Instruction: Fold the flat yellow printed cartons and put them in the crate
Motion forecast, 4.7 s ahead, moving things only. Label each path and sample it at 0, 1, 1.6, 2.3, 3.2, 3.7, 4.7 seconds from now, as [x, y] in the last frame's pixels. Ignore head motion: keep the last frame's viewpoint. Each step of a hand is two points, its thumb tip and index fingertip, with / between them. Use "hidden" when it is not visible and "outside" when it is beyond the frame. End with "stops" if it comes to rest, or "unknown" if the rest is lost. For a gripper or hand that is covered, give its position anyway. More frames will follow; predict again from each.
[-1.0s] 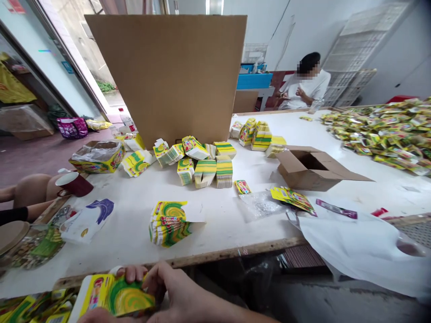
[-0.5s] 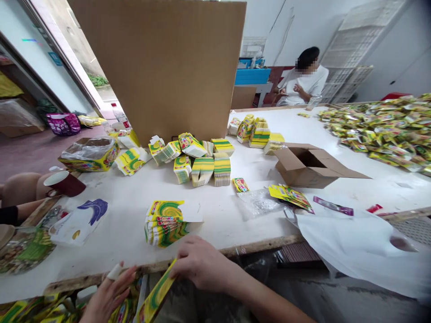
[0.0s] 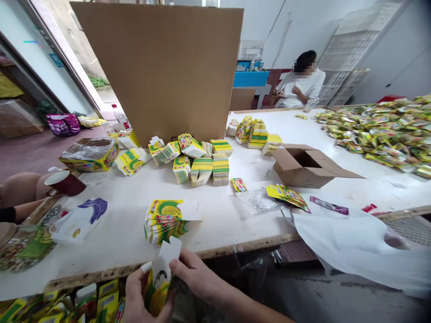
yellow and green printed carton: [166, 209] [166, 209] [166, 209] [128, 294] [142, 280] [159, 286] [155, 296]
left hand: [171, 284]/[149, 267] [156, 302]/[148, 270] outside [91, 313]/[138, 260] [104, 313]/[106, 266] [171, 292]/[148, 265] [173, 309]/[156, 269]
right hand: [168, 267]/[165, 255] [172, 287]/[159, 279] [178, 224]/[179, 214] [152, 319]/[158, 297] [167, 269]/[158, 275] [167, 262]/[162, 254] [164, 299]/[150, 306]

